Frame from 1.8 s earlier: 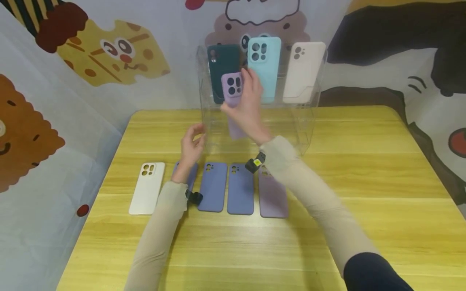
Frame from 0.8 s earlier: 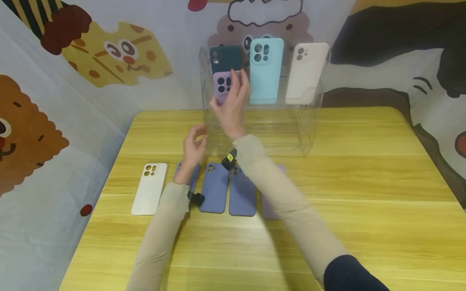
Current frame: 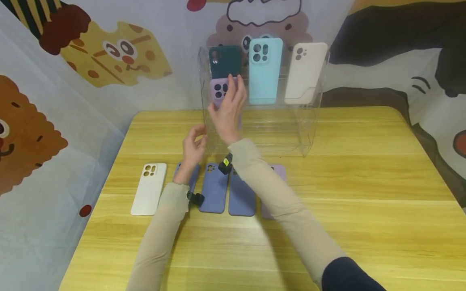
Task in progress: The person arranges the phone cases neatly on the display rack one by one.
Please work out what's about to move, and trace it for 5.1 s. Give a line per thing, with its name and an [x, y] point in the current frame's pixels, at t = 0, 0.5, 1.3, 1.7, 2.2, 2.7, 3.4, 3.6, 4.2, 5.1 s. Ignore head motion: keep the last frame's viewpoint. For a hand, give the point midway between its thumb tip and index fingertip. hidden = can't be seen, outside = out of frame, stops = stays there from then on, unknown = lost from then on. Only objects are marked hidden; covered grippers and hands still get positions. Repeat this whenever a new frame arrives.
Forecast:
lilac phone case: [275, 192] [275, 192] [275, 192] [275, 192] [275, 192] [275, 192] [280, 195] [281, 194] [277, 170] [262, 104]
right hand: [222, 88] [231, 88] [254, 118] [262, 141] [265, 164] [266, 174] [268, 178] [268, 176] [269, 148] [261, 81]

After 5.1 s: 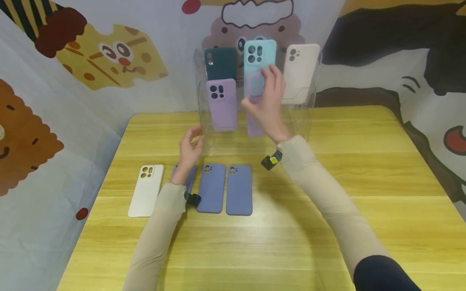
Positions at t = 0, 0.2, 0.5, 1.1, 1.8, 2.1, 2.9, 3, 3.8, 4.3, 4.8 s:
lilac phone case: [257, 104] [258, 94] [257, 92] [257, 101] stops
left hand: [202, 132] [202, 132] [202, 132] [202, 132] [203, 132] [203, 132] [203, 132] [203, 132] [187, 140] [152, 164] [150, 174]
right hand: [256, 82] [256, 72] [255, 72] [253, 83] [257, 85] [278, 92] [314, 111] [315, 113] [312, 117] stops

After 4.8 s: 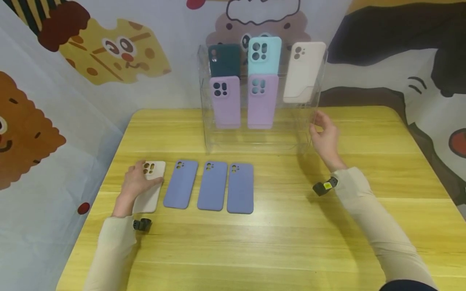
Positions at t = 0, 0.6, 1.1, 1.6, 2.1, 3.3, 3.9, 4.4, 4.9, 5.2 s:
cream phone case: [149, 187] [148, 187] [155, 177] [176, 158] [209, 140] [302, 80] [304, 95] [301, 101] stops
left hand: [152, 170] [152, 173] [156, 163] [176, 144] [209, 126] [306, 62] [308, 77] [306, 85] [308, 83] [291, 87]

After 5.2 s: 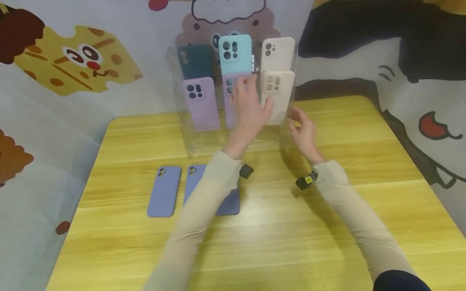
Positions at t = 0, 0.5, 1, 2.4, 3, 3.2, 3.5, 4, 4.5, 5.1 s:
periwinkle blue phone case: [164, 192] [164, 192] [164, 192] [162, 190] [182, 167] [189, 152] [194, 133] [200, 123] [204, 128] [206, 133]
left hand: [264, 85] [217, 111] [178, 153] [168, 171] [185, 149] [192, 134] [195, 115] [201, 105] [206, 113] [208, 119]

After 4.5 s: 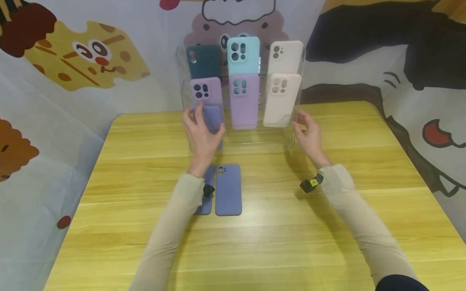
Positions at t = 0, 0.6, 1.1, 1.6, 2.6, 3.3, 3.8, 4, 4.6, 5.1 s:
periwinkle blue phone case: [200, 189] [200, 189] [200, 189] [200, 189] [200, 189] [200, 189] [200, 189] [200, 189] [198, 189] [217, 172]
left hand: [212, 113] [214, 119] [214, 120] [214, 120] [203, 135] [201, 171] [208, 173] [210, 174] [210, 173] [226, 156]

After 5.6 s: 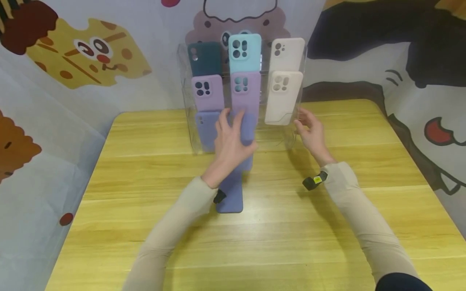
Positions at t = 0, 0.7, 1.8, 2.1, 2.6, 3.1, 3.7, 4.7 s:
periwinkle blue phone case: [240, 142] [247, 121] [246, 128] stops
periwinkle blue phone case: [230, 188] [230, 188] [230, 188] [230, 188] [230, 188] [230, 188] [229, 187] [256, 156]
left hand: [249, 125] [256, 108] [254, 117] [253, 126] [239, 157] [237, 171] [238, 172] [265, 139]

